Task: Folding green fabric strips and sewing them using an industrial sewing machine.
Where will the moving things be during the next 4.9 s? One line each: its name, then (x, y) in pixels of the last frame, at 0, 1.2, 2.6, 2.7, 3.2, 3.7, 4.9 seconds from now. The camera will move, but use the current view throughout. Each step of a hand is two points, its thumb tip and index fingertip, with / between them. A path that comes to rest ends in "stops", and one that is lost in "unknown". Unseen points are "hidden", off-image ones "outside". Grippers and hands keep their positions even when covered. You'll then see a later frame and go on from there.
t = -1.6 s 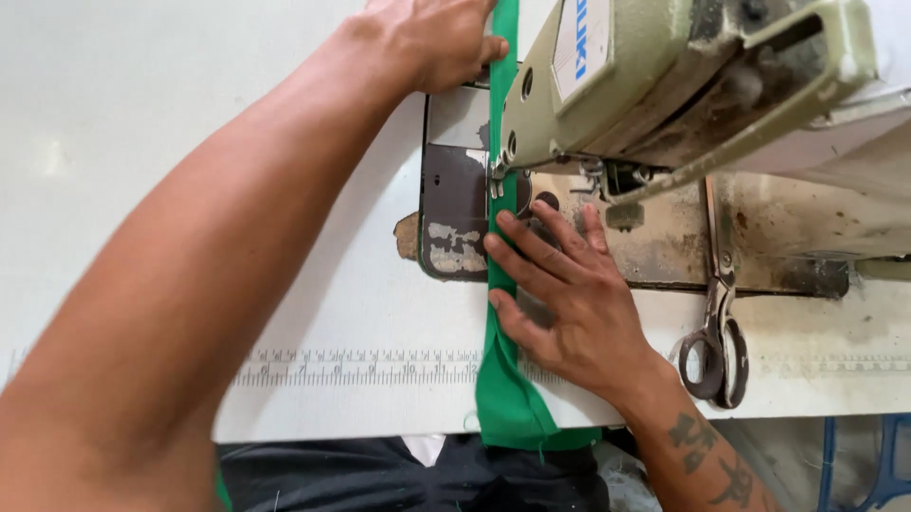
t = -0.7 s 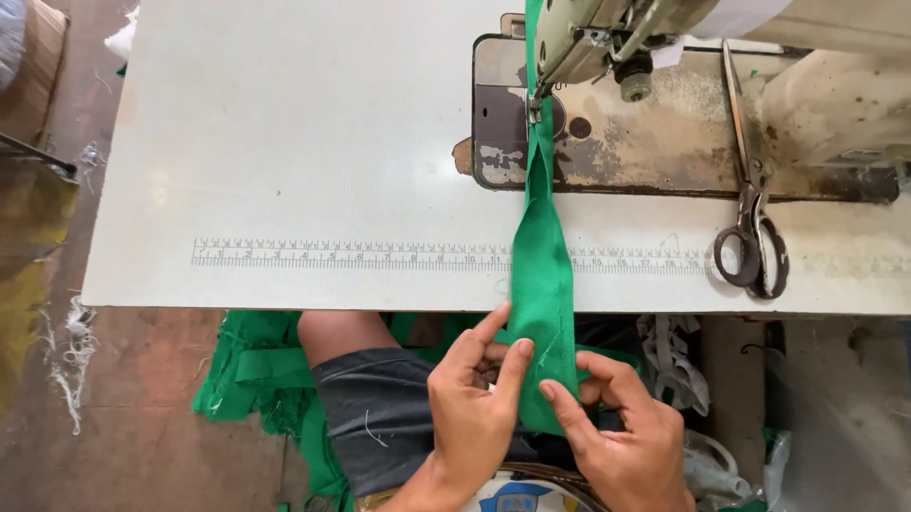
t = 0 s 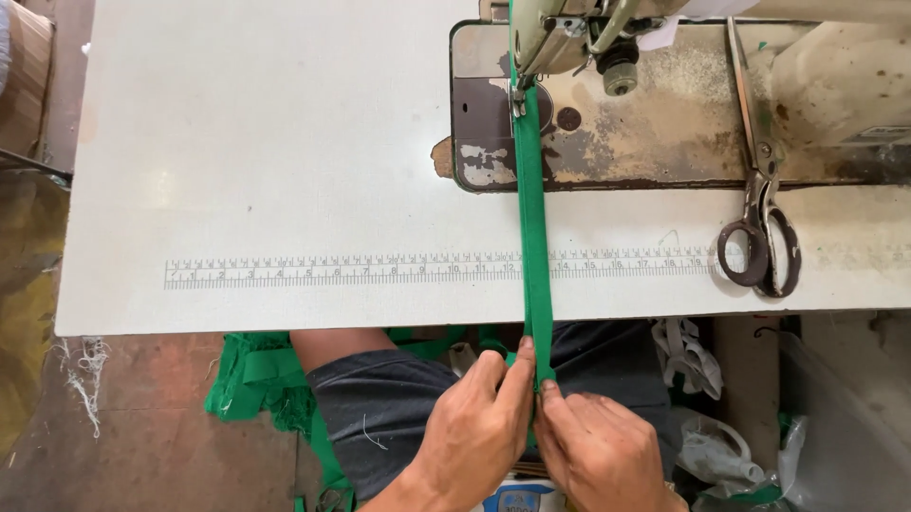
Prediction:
long green fabric strip: (534, 235) (537, 229) (534, 165) (534, 170) (539, 217) (539, 241) (533, 243)
left hand: (526, 377)/(530, 339) (525, 373)/(540, 341) outside outside (458, 332)/(471, 329) (528, 383)/(523, 356) (522, 382)/(523, 348)
right hand: (542, 408)/(544, 393) (524, 282)/(523, 200) (526, 199)/(512, 138) (525, 192)/(512, 133) (508, 358)/(561, 338) (555, 408)/(573, 399) (551, 413)/(557, 408)

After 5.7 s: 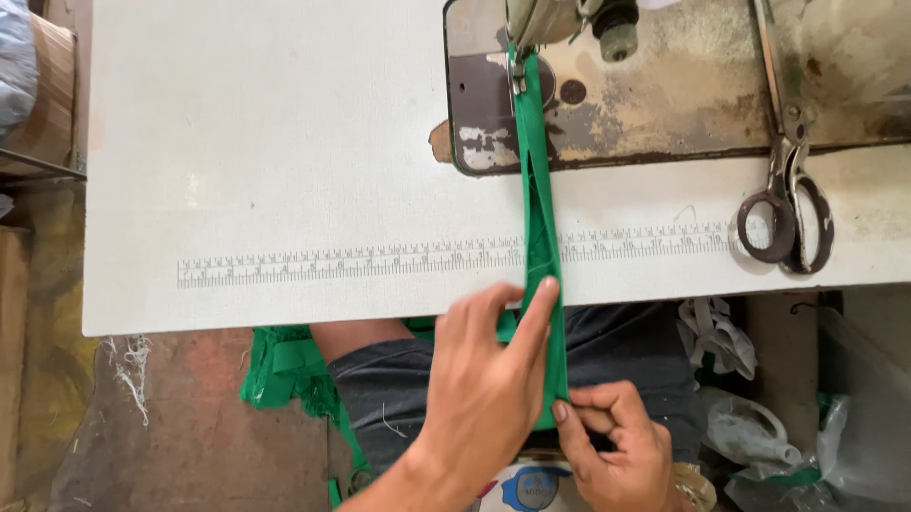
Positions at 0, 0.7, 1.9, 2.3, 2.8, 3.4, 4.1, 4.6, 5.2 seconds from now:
long green fabric strip: (538, 228) (533, 227) (537, 221) (540, 224) (537, 220) (535, 202) (535, 188) (535, 144) (500, 125)
left hand: (530, 326)/(541, 284) (538, 387)/(531, 333) (520, 360)/(527, 343) (532, 347)/(523, 324) (553, 354)/(543, 362) (497, 294)/(492, 276) (525, 1)/outside outside outside
right hand: (562, 408)/(574, 397) (554, 407)/(562, 408) (534, 389)/(557, 417) (541, 397)/(554, 409) (552, 305)/(531, 270) (546, 299)/(527, 276) (524, 288)/(517, 254) (514, 203)/(506, 174) (571, 240)/(542, 189)

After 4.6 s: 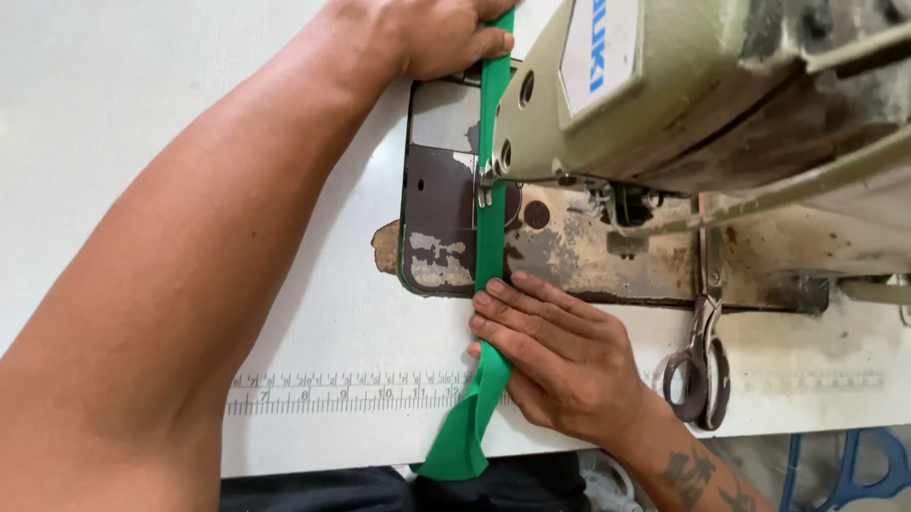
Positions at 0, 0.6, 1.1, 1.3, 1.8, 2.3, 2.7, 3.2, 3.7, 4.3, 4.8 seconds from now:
long green fabric strip: (490, 256) (473, 266) (485, 309) (476, 343) (477, 345) (476, 345) (478, 355) (480, 347) (477, 342) stops
left hand: (507, 38)/(493, 31) (453, 96)/(441, 32) (420, 511)/(413, 474) outside/(426, 479) outside/(465, 496) outside/(467, 503) outside/(456, 496) (465, 459)/(478, 392) (479, 484)/(478, 415) (474, 486)/(467, 435) (461, 481)/(462, 451)
right hand: (475, 355)/(470, 320) (535, 414)/(514, 360) (472, 507)/(494, 484) outside outside outside outside outside outside outside (487, 436)/(495, 368)

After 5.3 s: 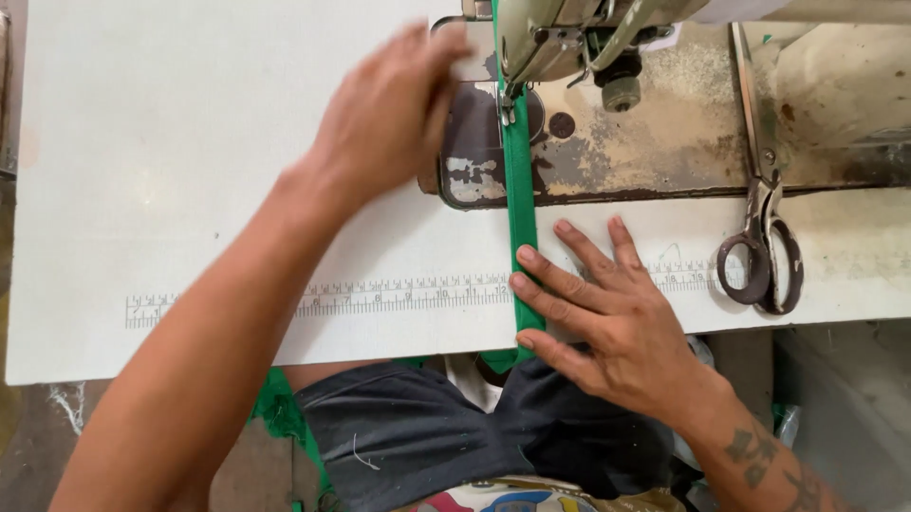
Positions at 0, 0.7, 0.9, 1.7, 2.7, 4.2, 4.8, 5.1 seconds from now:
long green fabric strip: (522, 228) (519, 171) (519, 178) (528, 255) (527, 283) (526, 258) stops
left hand: (447, 92)/(475, 68) outside outside (487, 383)/(502, 358) (524, 419)/(517, 386) (521, 348)/(532, 287) (515, 351)/(522, 298) (519, 369)/(520, 298)
right hand: (522, 337)/(513, 275) (517, 255)/(503, 194) (518, 243)/(502, 180) (522, 418)/(538, 405) (554, 458)/(564, 449) (527, 455)/(530, 438) (526, 467)/(528, 441) (526, 466)/(526, 443)

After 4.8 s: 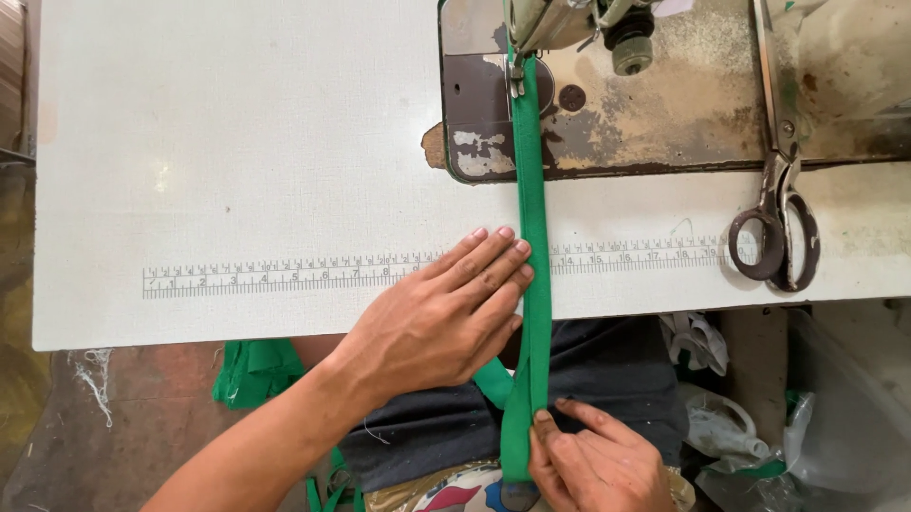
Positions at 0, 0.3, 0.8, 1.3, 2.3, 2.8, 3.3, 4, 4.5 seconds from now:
long green fabric strip: (534, 235) (534, 235) (533, 229) (537, 206) (533, 187) (523, 132) (522, 156) (531, 230) (534, 239)
left hand: (523, 324)/(530, 272) (527, 342)/(529, 272) (534, 347)/(526, 276) (533, 324)/(536, 276) (520, 9)/(509, 13) unknown
right hand: (533, 440)/(535, 415) (533, 439)/(533, 417) (525, 422)/(524, 407) (545, 303)/(543, 217) (532, 294)/(522, 226) (527, 206)/(511, 142) (559, 235)/(568, 164) (550, 382)/(559, 362) (555, 393)/(569, 380)

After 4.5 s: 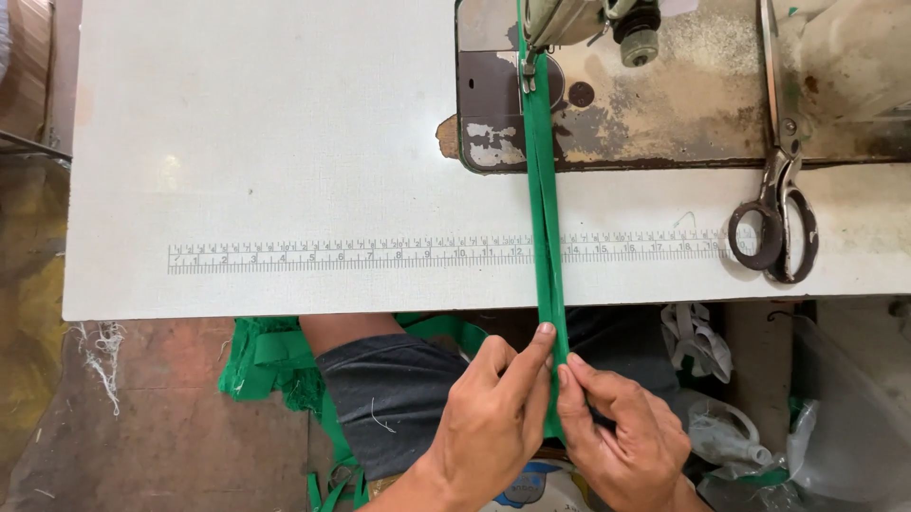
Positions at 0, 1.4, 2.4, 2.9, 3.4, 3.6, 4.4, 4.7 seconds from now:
long green fabric strip: (545, 228) (545, 181) (545, 176) (542, 185) (542, 162) (542, 156) (535, 176) (538, 199)
left hand: (547, 368)/(547, 324) (543, 221)/(539, 166) (547, 239)/(540, 189) (540, 255)/(540, 189) (546, 253)/(538, 201) (543, 229)/(537, 172) (526, 288)/(495, 246) (534, 291)/(503, 259)
right hand: (563, 378)/(576, 366) (555, 214)/(551, 200) (558, 240)/(549, 226) (540, 245)/(536, 174) (538, 257)/(534, 188) (540, 226)/(534, 159) (556, 343)/(562, 329) (582, 325)/(590, 318)

